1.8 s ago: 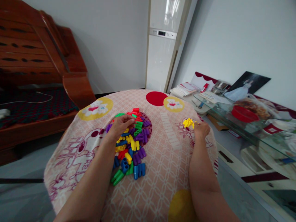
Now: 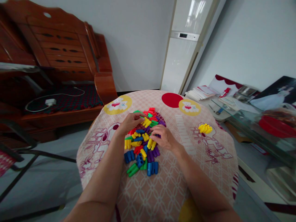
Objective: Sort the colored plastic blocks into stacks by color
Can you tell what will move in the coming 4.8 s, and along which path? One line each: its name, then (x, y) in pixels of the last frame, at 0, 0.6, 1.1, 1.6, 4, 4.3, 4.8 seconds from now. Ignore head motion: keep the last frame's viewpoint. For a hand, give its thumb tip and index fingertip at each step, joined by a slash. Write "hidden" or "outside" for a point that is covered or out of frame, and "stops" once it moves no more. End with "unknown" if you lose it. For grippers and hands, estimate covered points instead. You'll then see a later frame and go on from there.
yellow plastic block: (147, 123) (169, 118) (208, 131) hidden hidden hidden hidden
yellow plastic block: (136, 144) (136, 144) (136, 144) (136, 144) (136, 144) (136, 144) (145, 139)
left hand: (147, 120)/(148, 118) (156, 122)/(156, 121) (151, 121)/(150, 119) (142, 117)/(141, 116) (127, 119)/(127, 119) stops
right hand: (150, 137)/(149, 137) (171, 121)/(170, 122) (215, 133)/(211, 131) (195, 123)/(192, 122) unknown

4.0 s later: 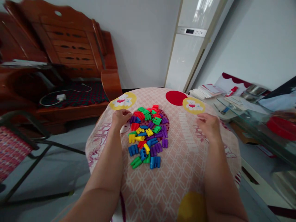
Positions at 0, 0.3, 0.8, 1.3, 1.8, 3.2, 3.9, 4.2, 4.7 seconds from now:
yellow plastic block: (140, 131) (140, 131) (140, 131) (140, 131) (140, 131) (140, 131) (140, 131) (142, 129) (162, 125)
yellow plastic block: (140, 139) (139, 139) (148, 135) (143, 138) (145, 135) (203, 128) hidden hidden hidden
left hand: (132, 115)/(132, 114) (133, 116)/(133, 117) (134, 115)/(132, 116) (141, 117)/(142, 118) (147, 118)/(148, 117) (148, 119)/(147, 117) (143, 121)/(141, 121) (143, 127)/(143, 126) (162, 124)/(162, 122)

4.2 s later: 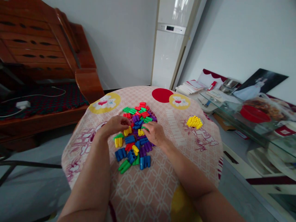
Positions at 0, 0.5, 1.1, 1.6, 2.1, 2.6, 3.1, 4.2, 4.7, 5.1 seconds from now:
yellow plastic block: (136, 149) (136, 149) (136, 149) (136, 149) (136, 149) (136, 149) (142, 134) (187, 118) hidden hidden
yellow plastic block: (128, 131) (149, 124) (188, 128) (189, 130) hidden hidden hidden hidden hidden hidden
left hand: (130, 128)/(129, 127) (149, 123)/(148, 121) (147, 121)/(145, 120) (144, 120)/(143, 118) (141, 119)/(140, 117) (123, 113)/(123, 113) (121, 114)/(121, 114) (123, 116)/(124, 115) stops
right hand: (143, 129)/(142, 129) (147, 127)/(146, 123) (192, 126)/(186, 126) (190, 129)/(192, 131) (197, 126)/(197, 124) (144, 142)/(141, 137) (142, 137)/(140, 136) (188, 115)/(190, 116) (173, 115)/(175, 116) (137, 131)/(139, 130)

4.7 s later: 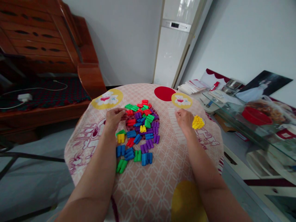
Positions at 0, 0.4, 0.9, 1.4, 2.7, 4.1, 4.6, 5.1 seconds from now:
yellow plastic block: (143, 129) (146, 129) (151, 129) (190, 111) hidden hidden hidden hidden
right hand: (176, 114)/(177, 115) (139, 127)/(141, 127) (153, 132)/(151, 133) (192, 110)/(189, 110) (118, 139)/(118, 141) (207, 121)/(204, 120) (157, 125)/(156, 120) (162, 120)/(160, 117)

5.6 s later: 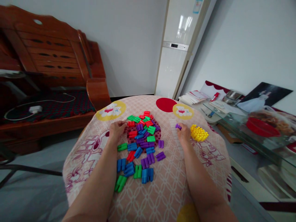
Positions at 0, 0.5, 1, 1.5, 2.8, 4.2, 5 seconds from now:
purple plastic block: (140, 127) (140, 125) (138, 127) (154, 127) (183, 128) stops
left hand: (127, 125)/(128, 124) (141, 128)/(143, 125) (140, 127)/(139, 125) (154, 127)/(152, 125) (147, 125)/(146, 125) (139, 128)/(142, 126) (148, 135)/(149, 131)
right hand: (178, 129)/(177, 126) (178, 128)/(178, 124) (182, 124)/(180, 121) (155, 132)/(153, 129) (183, 130)/(181, 125) (156, 135)/(154, 127) (157, 135)/(154, 131)

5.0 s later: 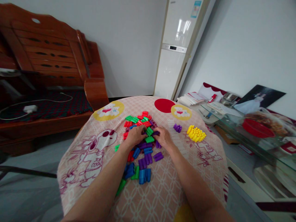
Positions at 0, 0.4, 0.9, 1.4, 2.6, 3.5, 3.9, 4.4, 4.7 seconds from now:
purple plastic block: (156, 133) (157, 134) (174, 125) hidden hidden (172, 129) (172, 129) (170, 131) (171, 128)
purple plastic block: hidden hidden hidden (142, 126) (167, 126) (178, 129) (177, 129) stops
left hand: (146, 136)/(147, 132) (146, 136)/(147, 132) (146, 136)/(147, 132) (146, 131)/(146, 126) (151, 131)/(149, 132) (143, 133)/(143, 133) (140, 142)/(144, 141) stops
right hand: (155, 135)/(152, 132) (160, 134)/(157, 131) (175, 127)/(174, 127) (171, 128)/(170, 129) (168, 128)/(167, 128) (181, 131)/(179, 130) (181, 130)/(179, 128) (168, 133)/(171, 132) (171, 130)/(172, 132)

